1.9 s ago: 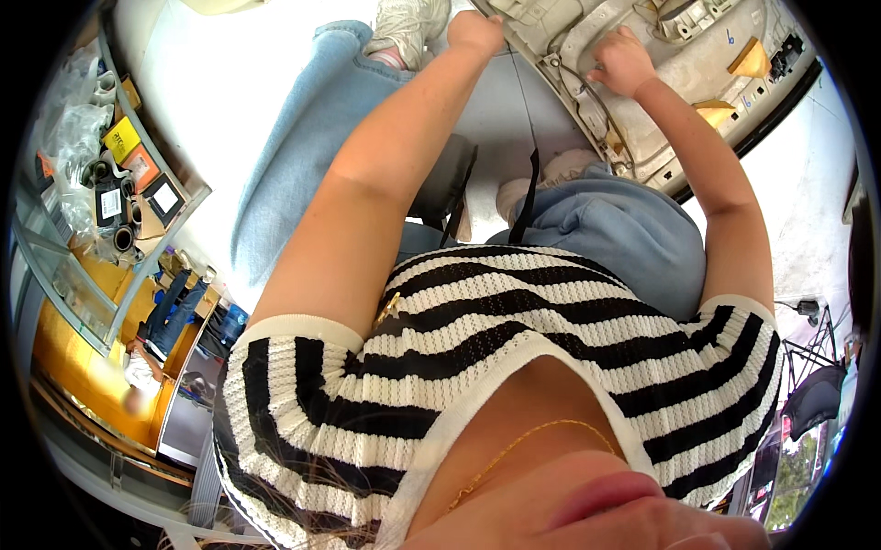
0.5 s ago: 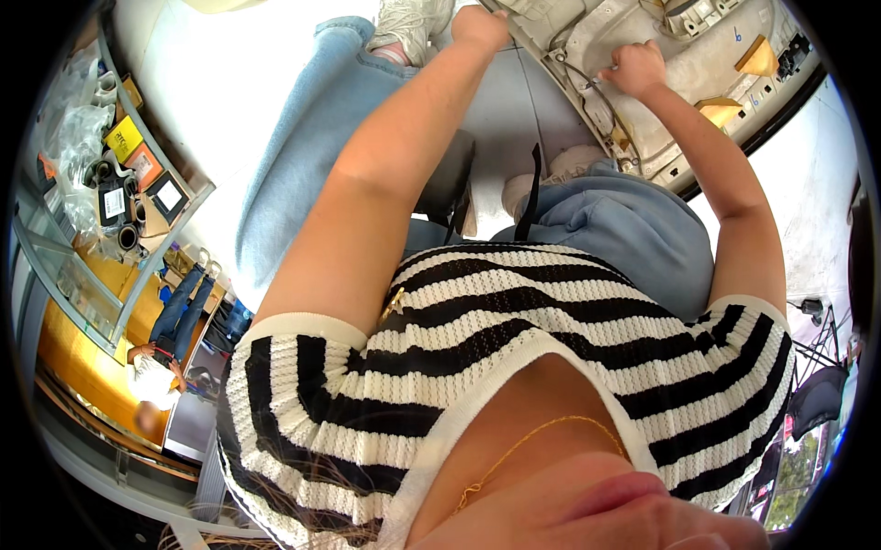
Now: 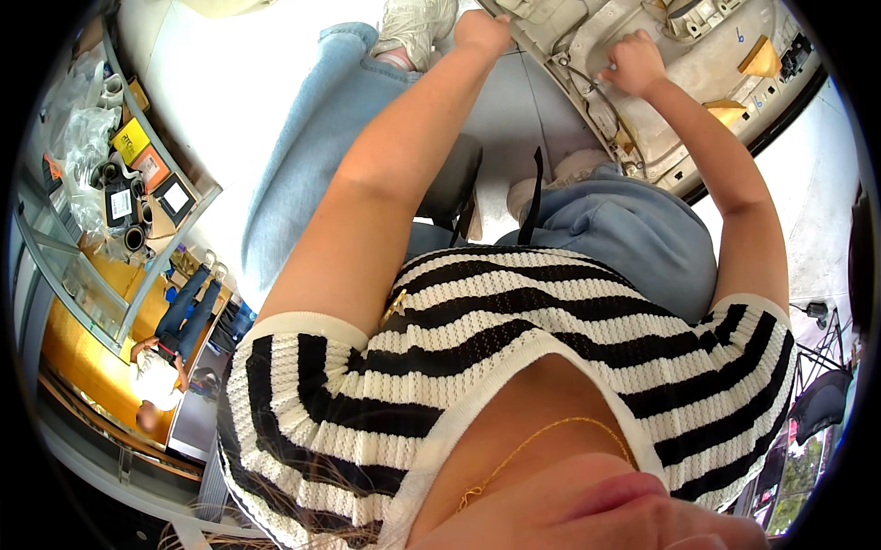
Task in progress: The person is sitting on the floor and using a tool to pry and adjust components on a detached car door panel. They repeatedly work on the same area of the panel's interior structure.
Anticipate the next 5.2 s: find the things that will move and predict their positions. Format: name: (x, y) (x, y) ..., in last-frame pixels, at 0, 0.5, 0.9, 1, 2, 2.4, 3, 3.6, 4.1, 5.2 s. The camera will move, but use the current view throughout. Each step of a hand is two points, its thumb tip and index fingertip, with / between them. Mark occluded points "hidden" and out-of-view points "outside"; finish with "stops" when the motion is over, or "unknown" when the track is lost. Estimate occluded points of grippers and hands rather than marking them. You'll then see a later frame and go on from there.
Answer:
thin metal pry tool: hidden hidden hidden hidden (636, 137) (629, 128) (620, 124) (620, 123) (626, 118) (620, 114)
left hand: (504, 19)/(494, 32) (503, 20)/(494, 32) (504, 21)/(495, 31) (504, 21)/(494, 31) (502, 22)/(490, 30) (533, 43)/(520, 53) (558, 72)/(537, 76) (552, 61)/(542, 73) (554, 65)/(551, 75) (540, 35)/(531, 50)
right hand: (606, 74)/(617, 67) (602, 74)/(619, 68) (597, 70)/(606, 62) (599, 71)/(611, 63) (652, 131)/(666, 129) (642, 126)/(655, 126) (634, 115)/(647, 113) (627, 115)/(635, 110) (638, 113)/(651, 113) (631, 106)/(646, 107)

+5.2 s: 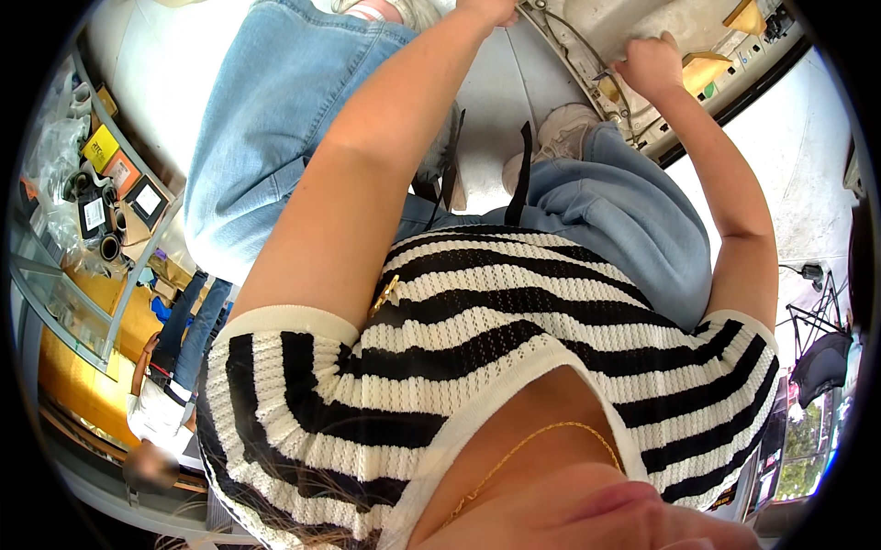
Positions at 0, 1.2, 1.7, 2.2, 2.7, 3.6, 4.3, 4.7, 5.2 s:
thin metal pry tool: (606, 73) (612, 92) (609, 96) (603, 98) (601, 102) (601, 91) (603, 94) (598, 90) (596, 86)
left hand: outside/(504, 9) (568, 21)/(568, 18) (603, 26)/(599, 25) (607, 33)/(602, 33) (594, 33)/(594, 27) (519, 25)/(498, 38) (507, 10)/(502, 19) stops
right hand: (617, 64)/(634, 65) (624, 97)/(641, 109) (623, 103)/(636, 114) (620, 103)/(635, 117) (618, 112)/(629, 123) (617, 98)/(633, 107) (618, 101)/(632, 109) (614, 99)/(626, 111) (609, 92)/(624, 103)

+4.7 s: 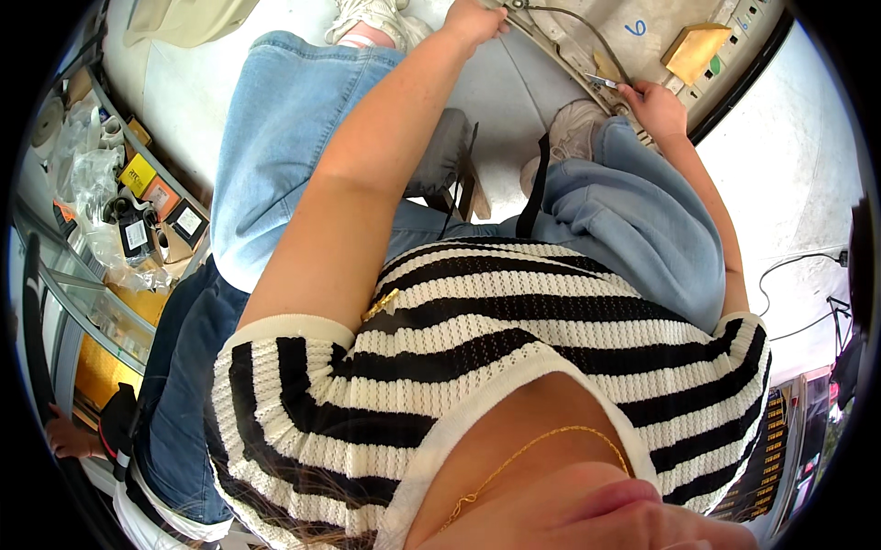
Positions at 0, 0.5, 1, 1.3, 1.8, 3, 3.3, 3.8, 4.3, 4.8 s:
left hand: (499, 16)/(499, 23) (500, 14)/(501, 25) (503, 17)/(504, 27) (504, 16)/(502, 26) (502, 18)/(503, 24) (489, 11)/(475, 30) (488, 4)/(471, 23) outside/(483, 18) outside/(495, 16) outside/(487, 9)
right hand: (620, 88)/(636, 98) (615, 82)/(633, 91) (615, 83)/(630, 93) (617, 79)/(637, 88) (618, 71)/(636, 77) (626, 87)/(628, 84) (610, 66)/(613, 65) (613, 53)/(615, 52) (613, 53)/(614, 51) (604, 54)/(605, 51)

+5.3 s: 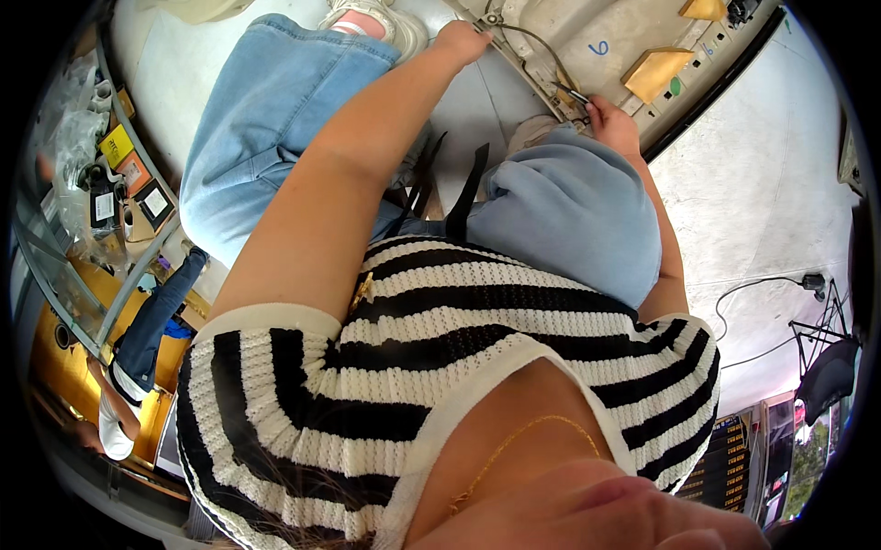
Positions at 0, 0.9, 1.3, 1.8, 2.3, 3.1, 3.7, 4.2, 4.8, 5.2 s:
thin metal pry tool: (577, 96) (563, 77) (640, 100) outside hidden hidden hidden hidden hidden hidden
left hand: (491, 36)/(474, 47) (460, 21)/(449, 34) (486, 15)/(461, 32) outside outside outside outside outside stops
right hand: (588, 105)/(591, 105) (555, 82)/(568, 89) (628, 102)/(627, 100) outside unknown

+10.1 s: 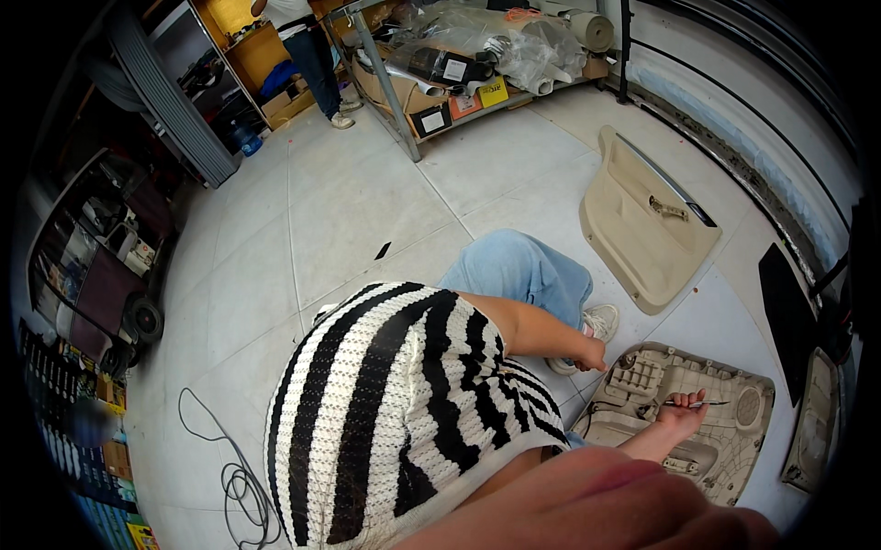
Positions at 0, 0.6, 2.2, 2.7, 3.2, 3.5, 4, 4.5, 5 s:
thin metal pry tool: (698, 403) (697, 403) hidden (576, 460) (566, 451) stops
left hand: (606, 369)/(586, 366) (604, 370)/(584, 370) (592, 392)/(581, 389) (585, 406)/(574, 401) (580, 406)/(570, 401) stops
right hand: (707, 406)/(702, 391) (706, 404)/(701, 390) (705, 469)/(702, 454) (573, 470)/(569, 471) (565, 461)/(561, 465) (564, 461)/(562, 466) (570, 461)/(571, 465) stops

